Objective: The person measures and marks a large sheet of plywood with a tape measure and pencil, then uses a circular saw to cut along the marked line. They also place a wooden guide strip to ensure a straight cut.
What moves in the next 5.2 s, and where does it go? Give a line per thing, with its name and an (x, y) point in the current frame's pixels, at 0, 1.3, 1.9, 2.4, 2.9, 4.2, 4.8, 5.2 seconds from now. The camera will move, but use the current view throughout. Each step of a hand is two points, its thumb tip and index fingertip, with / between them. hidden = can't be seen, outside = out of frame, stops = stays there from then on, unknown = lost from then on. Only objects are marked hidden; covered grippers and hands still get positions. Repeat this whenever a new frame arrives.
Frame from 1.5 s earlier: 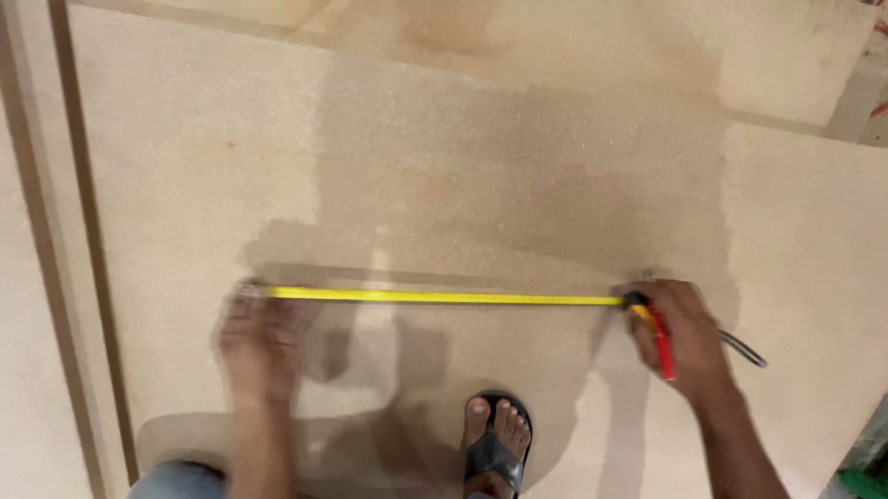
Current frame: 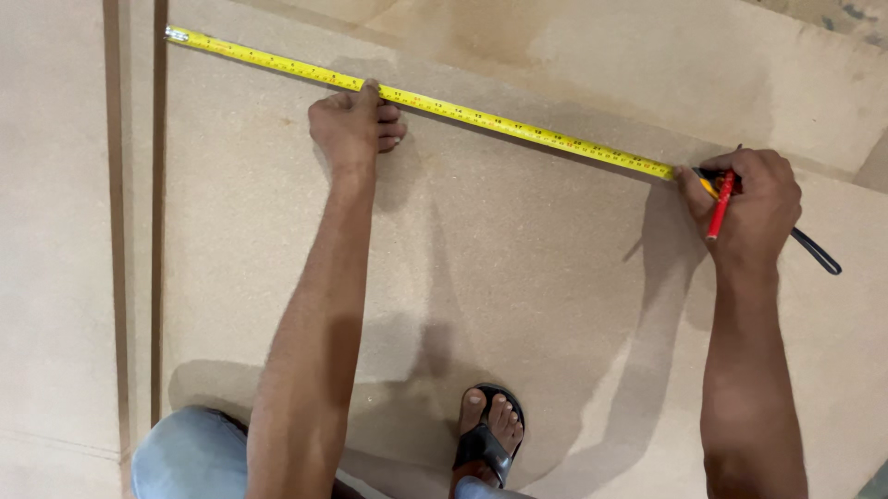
yellow and black tape measure: (716, 183) (703, 142) (584, 93) stops
red pencil: (721, 202) (692, 184) (557, 183) (544, 157) (542, 127) (529, 159) stops
left hand: (372, 79)/(384, 104) (472, 189)/(466, 139) (450, 180)/(445, 136) (448, 179)/(442, 135) (454, 175)/(450, 126) (457, 183)/(459, 147) stops
right hand: (683, 178)/(713, 178) (663, 180)/(684, 168) (561, 164)/(557, 140) (528, 135)/(521, 131) (516, 136)/(508, 134) (500, 153)/(506, 143) stops

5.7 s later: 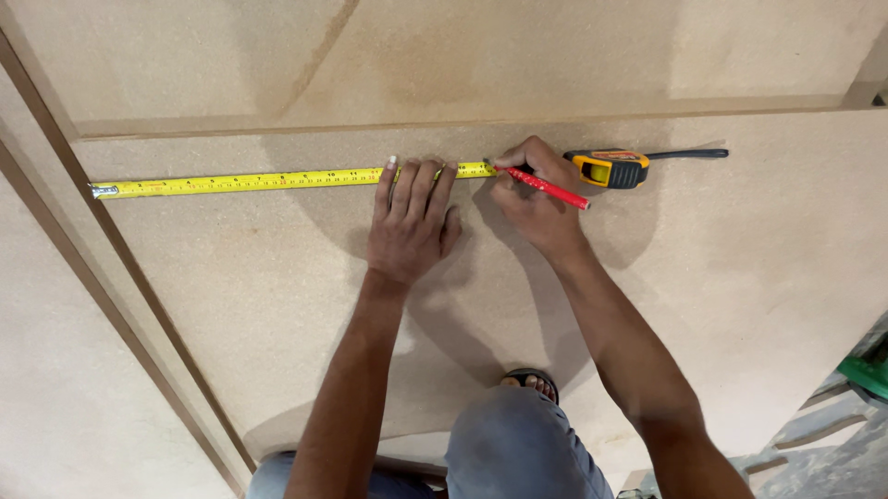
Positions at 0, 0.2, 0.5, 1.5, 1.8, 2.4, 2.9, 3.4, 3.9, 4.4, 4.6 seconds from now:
yellow and black tape measure: (608, 168) (608, 168) (608, 168) (608, 168) (608, 168) (608, 168) (608, 168) (608, 168) (558, 150) (518, 348) (570, 441)
red pencil: (541, 186) (538, 187) (538, 182) (535, 176) (535, 174) (536, 172) (534, 165) (537, 149) (586, 171) (530, 362) (580, 459)
left hand: (453, 207)/(448, 164) (453, 207)/(448, 162) (453, 204)/(449, 160) (450, 195)/(447, 150) (449, 195)/(446, 149) (449, 192)/(445, 147) (448, 186)/(441, 139) (446, 178)/(437, 132) (447, 166)/(439, 117) (434, 330)/(413, 326) (401, 391)/(391, 387)
right hand: (503, 172)/(508, 165) (502, 173)/(507, 165) (501, 169)/(506, 162) (498, 161)/(504, 152) (498, 160)/(504, 152) (499, 154)/(502, 148) (499, 143)/(500, 139) (499, 126)/(499, 119) (545, 142)/(569, 117) (508, 301)/(535, 297) (564, 397)/(580, 393)

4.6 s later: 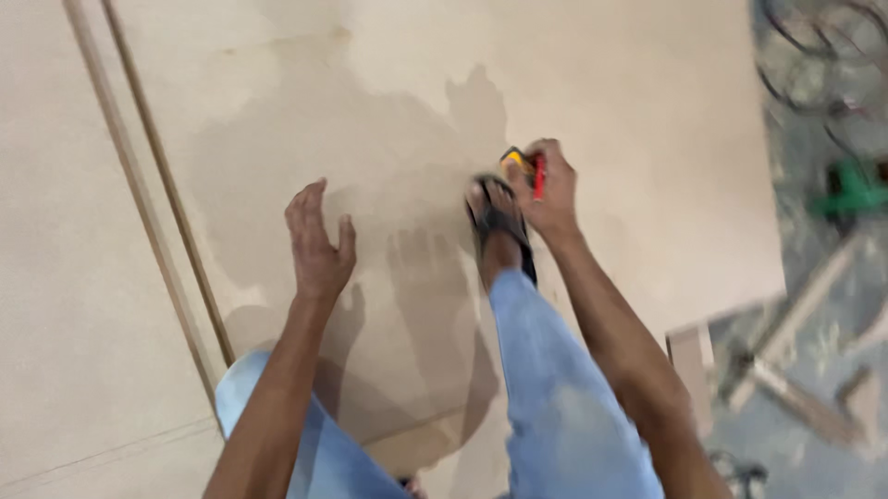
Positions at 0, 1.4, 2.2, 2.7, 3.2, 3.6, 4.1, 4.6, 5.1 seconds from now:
yellow and black tape measure: (519, 164) (539, 416) (539, 416) (539, 416) (539, 416) (539, 416) (539, 416) hidden hidden
red pencil: (538, 173) (593, 384) (598, 404) (598, 404) (598, 404) (598, 404) (598, 404) hidden hidden
left hand: (347, 216)/(322, 181) (335, 329)/(304, 308) (546, 365)/(563, 340) (635, 430)/(631, 404) (716, 439)/(715, 411) (633, 403)/(639, 371) (335, 494)/(327, 469) outside outside
right hand: (510, 160)/(527, 156) (598, 360)/(594, 331) (544, 408)/(565, 384) (652, 391)/(683, 378) (655, 365)/(682, 353) (653, 323)/(682, 313) (476, 334)/(465, 310) outside outside

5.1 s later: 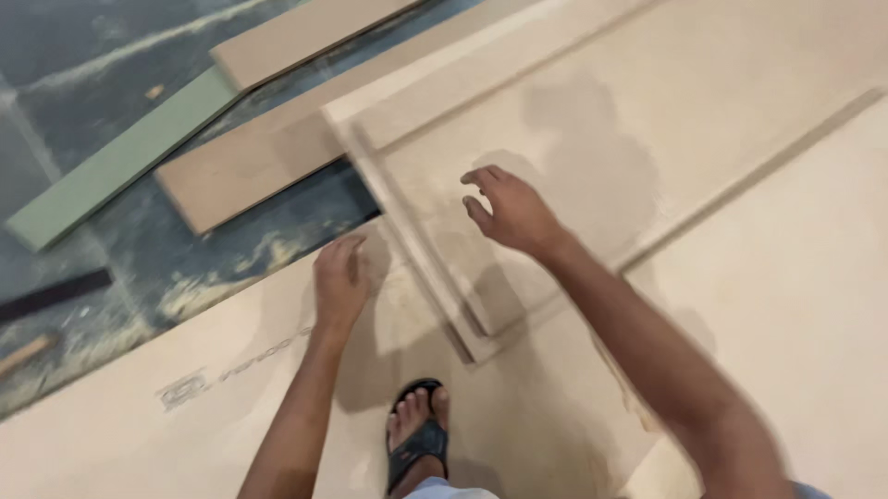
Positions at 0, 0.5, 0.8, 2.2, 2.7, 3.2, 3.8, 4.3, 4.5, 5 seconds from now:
long green wooden strip: (125, 157) (125, 157) (125, 157) (125, 157) (125, 157) (125, 157) (125, 157) (304, 9) outside (163, 62)
narrow tan wooden strip: (319, 33) (319, 33) (319, 33) (437, 14) (473, 18) (488, 47) outside stops
left hand: (367, 254)/(367, 239) (353, 293)/(342, 293) (364, 326)/(352, 326) (375, 298)/(369, 304) (372, 302)/(365, 303) (373, 296)/(368, 303) (378, 300)/(372, 302) (385, 290)/(378, 292) (378, 288)/(374, 291) (402, 255)/(401, 257)
right hand: (474, 204)/(473, 180) (462, 287)/(481, 262) (464, 317)/(484, 291) (395, 96)/(413, 77) (400, 95)/(412, 58) (400, 140)/(415, 106) (368, 113)/(375, 55) (355, 112)/(332, 58) (342, 86)/(309, 42) (368, 145)/(323, 117)

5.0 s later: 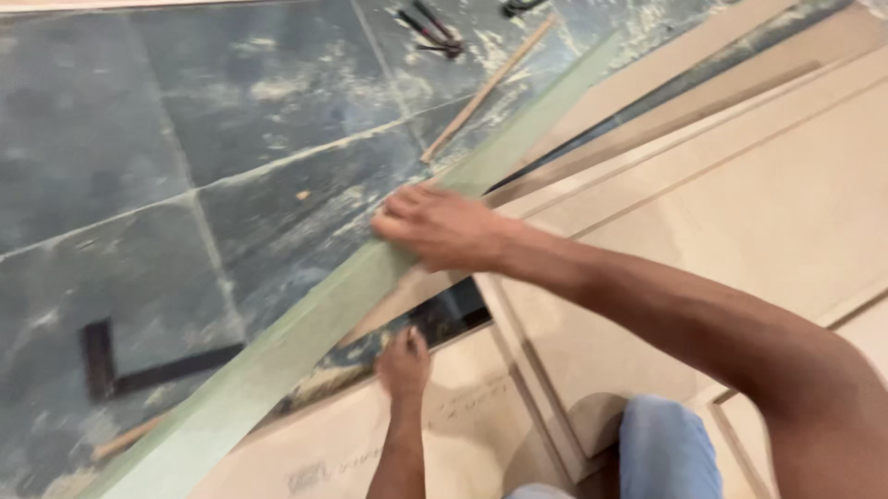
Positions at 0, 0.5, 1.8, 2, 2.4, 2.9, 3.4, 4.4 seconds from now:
large plywood sheet: (846, 360) (846, 360) (846, 360) (846, 360) outside outside outside outside
long green wooden strip: (395, 249) (466, 391) outside stops
left hand: (414, 329)/(411, 330) (328, 389)/(410, 401) outside outside/(651, 477) outside/(627, 485) outside outside/(615, 497) outside
right hand: (422, 245)/(389, 220) (563, 297)/(554, 282) outside outside outside outside outside outside

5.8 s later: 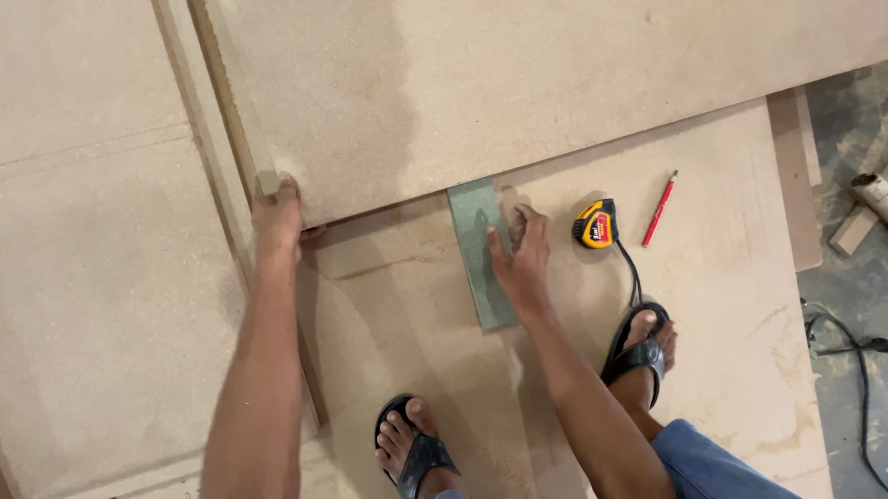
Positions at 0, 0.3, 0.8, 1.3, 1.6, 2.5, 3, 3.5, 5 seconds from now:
yellow and black tape measure: (595, 226) (595, 226) (592, 235) (637, 223) (634, 204) stops
large plywood sheet: (513, 76) (520, 98) (521, 126) (490, 87) (503, 22) outside outside outside outside
long green wooden strip: (479, 249) (482, 242) (459, 257) (459, 257) (439, 225) (465, 201) (492, 206) stops
left hand: (286, 177)/(292, 190) (299, 183)/(318, 203) (281, 208)/(286, 225) (290, 210)/(301, 202) (326, 188)/(334, 180) (275, 162)/(286, 154) (288, 167)/(298, 163) (283, 153)/(294, 156) (264, 152)/(291, 154)
right hand: (486, 233)/(516, 208) (466, 230)/(500, 195) (567, 228)/(590, 200) (612, 203)/(653, 185) (422, 250)/(465, 197) (450, 209)/(486, 167) (609, 118)/(618, 114) (597, 112)/(597, 117) (589, 115)/(582, 123)

